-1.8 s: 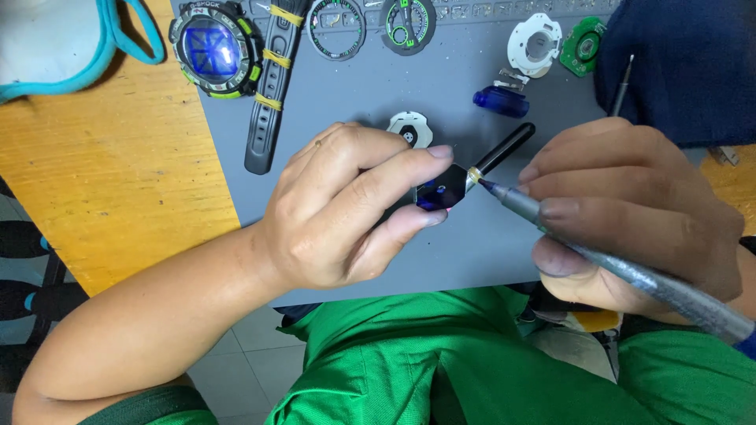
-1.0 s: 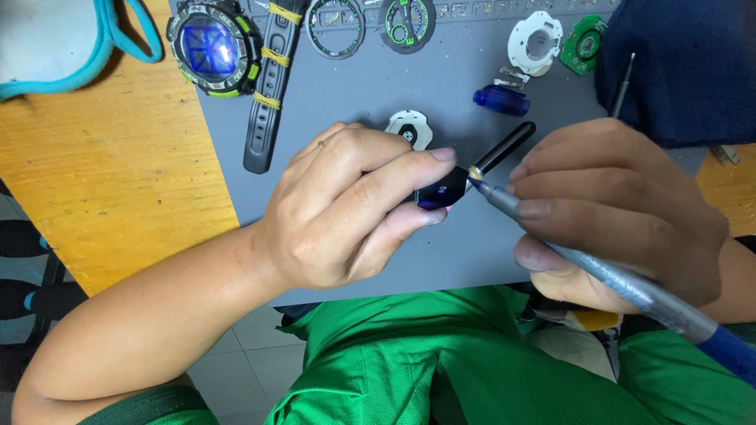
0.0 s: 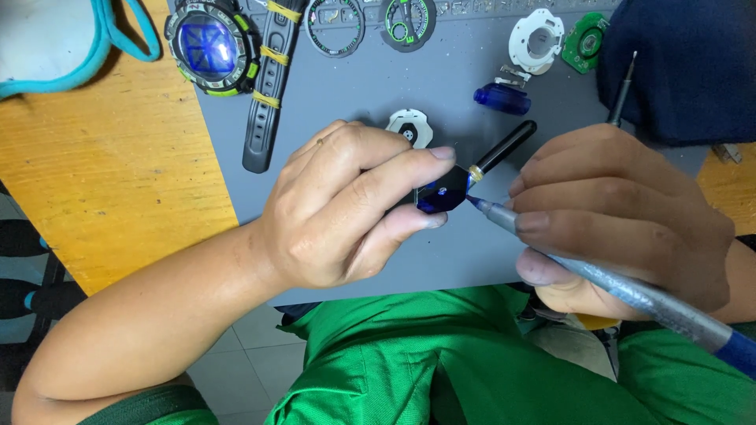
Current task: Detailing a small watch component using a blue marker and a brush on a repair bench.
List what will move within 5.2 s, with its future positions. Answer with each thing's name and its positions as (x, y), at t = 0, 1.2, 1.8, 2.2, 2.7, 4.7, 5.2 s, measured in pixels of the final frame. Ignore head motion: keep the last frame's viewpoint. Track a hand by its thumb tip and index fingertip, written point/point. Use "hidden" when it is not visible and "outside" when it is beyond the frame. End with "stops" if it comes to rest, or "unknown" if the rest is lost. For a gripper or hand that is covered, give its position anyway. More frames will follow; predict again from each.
blue and silver marker: (621, 287) (627, 283) (626, 286) (635, 278) (640, 282) (677, 260) (670, 259)
dark blue octagonal watch display: (442, 190) (446, 197) (448, 197) (449, 200) (451, 203) (541, 300) (536, 307)
left hand: (428, 212)/(436, 154) (430, 218)/(441, 163) (436, 219)/(441, 164) (429, 220)/(446, 166) (428, 226)/(449, 167) unknown
right hand: (515, 260)/(523, 225) (530, 264)/(537, 219) (526, 273)/(527, 221) (534, 256)/(545, 217) (537, 241)/(553, 217) (598, 320)/(592, 222) (586, 334)/(567, 228)

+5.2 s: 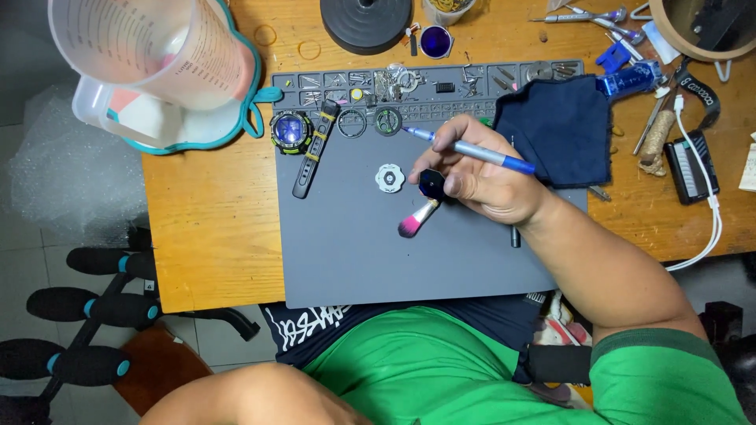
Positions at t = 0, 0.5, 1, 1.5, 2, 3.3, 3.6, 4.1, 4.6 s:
blue and silver marker: (470, 150) (471, 156) (470, 140) (457, 146) (476, 182) (471, 182) (471, 181) (479, 180) (480, 181)
dark blue octagonal watch display: (432, 184) (431, 189) (428, 170) (413, 172) (390, 153) (400, 165) stops
right hand: (448, 184)/(439, 151) (446, 195)/(442, 156) (447, 176)/(444, 140) (432, 180)/(429, 148) (440, 193)/(438, 165) (435, 192)/(434, 173) (436, 188)/(435, 172) (443, 190)/(440, 172) (443, 193)/(440, 173)

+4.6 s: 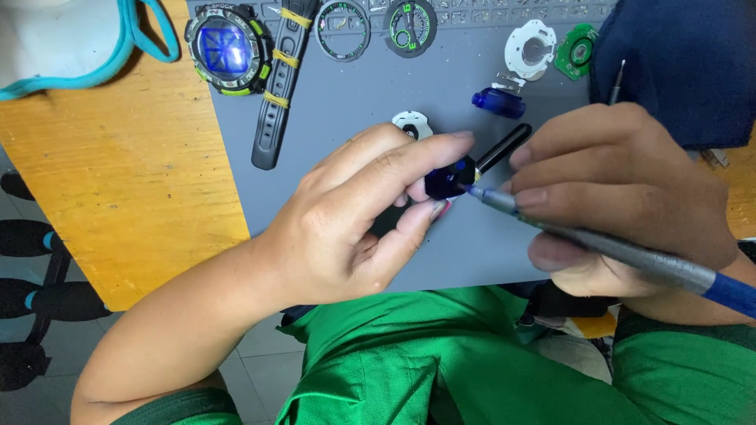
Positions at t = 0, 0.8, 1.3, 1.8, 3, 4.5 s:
blue and silver marker: (622, 250) (624, 251) (616, 250) (631, 241) (635, 237) (639, 246)
right hand: (528, 249)/(523, 201) (540, 250)/(523, 201) (525, 249)/(520, 201) (547, 245)/(538, 192) (548, 248)/(536, 191) (558, 246)/(541, 197)

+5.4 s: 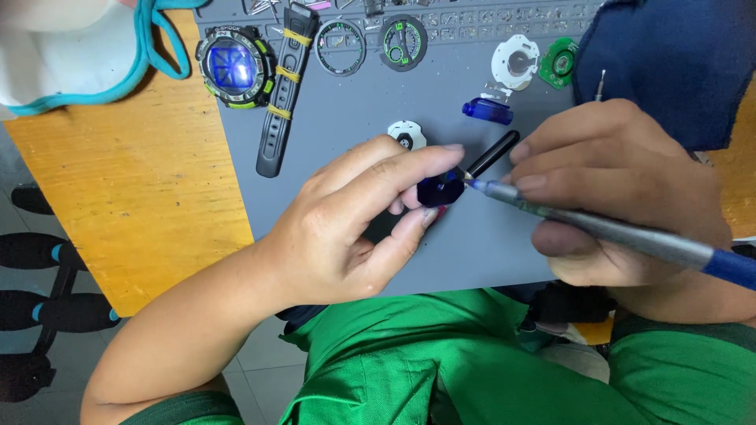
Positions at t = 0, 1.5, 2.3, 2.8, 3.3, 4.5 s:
blue and silver marker: (624, 234) (640, 258) (628, 270) stops
dark blue octagonal watch display: (441, 187) (453, 192) (454, 192) (456, 196) (458, 197) (461, 200)
left hand: (425, 204)/(448, 158) (439, 208)/(442, 166) (439, 211)/(445, 165) (440, 213)/(448, 170) (441, 215)/(448, 171) (444, 216)/(453, 175)
right hand: (542, 244)/(527, 188) (560, 260)/(551, 201) (537, 261)/(536, 206) (542, 266)/(540, 205) (544, 272)/(541, 208) (550, 275)/(540, 206)

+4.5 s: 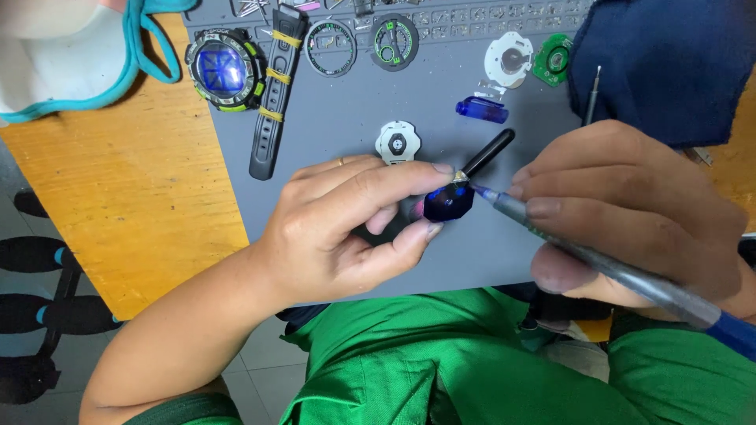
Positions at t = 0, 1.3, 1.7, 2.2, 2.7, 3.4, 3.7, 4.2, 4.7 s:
blue and silver marker: (621, 272) (628, 275) (621, 275) (621, 279) (609, 287) (619, 286) (606, 289) (599, 295) (598, 296)
right hand: (539, 278)/(529, 207) (542, 274)/(535, 207) (534, 280)/(530, 208) (536, 280)/(526, 211) (522, 290)/(513, 222) (533, 288)/(521, 220) (518, 290)/(514, 224) (515, 297)/(508, 230) (516, 297)/(508, 227)

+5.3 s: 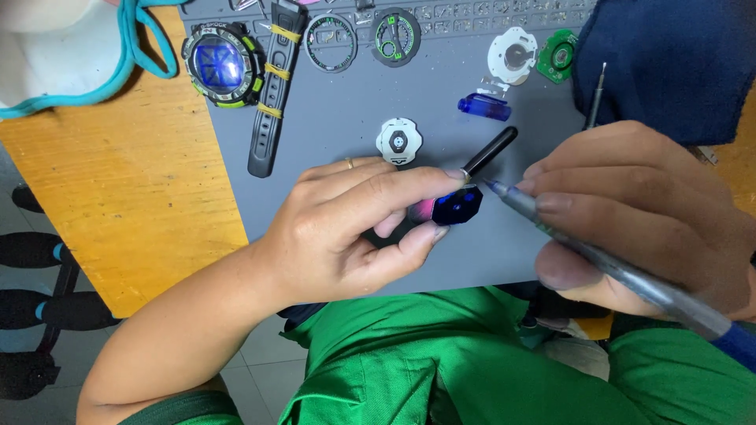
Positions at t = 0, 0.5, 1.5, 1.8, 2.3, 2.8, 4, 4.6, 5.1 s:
blue and silver marker: (634, 279) (624, 283) (621, 283) (624, 282) (616, 288) (611, 289) (654, 194) (586, 167) (577, 174)
left hand: (439, 222)/(448, 182) (436, 221)/(450, 180) (434, 219)/(447, 178) (433, 218)/(451, 178) (436, 216)/(452, 178) (434, 217)/(454, 176) (438, 219)/(455, 173) (434, 215)/(444, 172) (461, 229)/(439, 170)
right hand: (529, 274)/(532, 209) (523, 276)/(528, 214) (517, 269)/(523, 211) (524, 260)/(533, 199) (518, 269)/(524, 210) (511, 274)/(516, 208) (579, 162)/(534, 161) (498, 196)/(527, 142) (493, 191)/(526, 153)

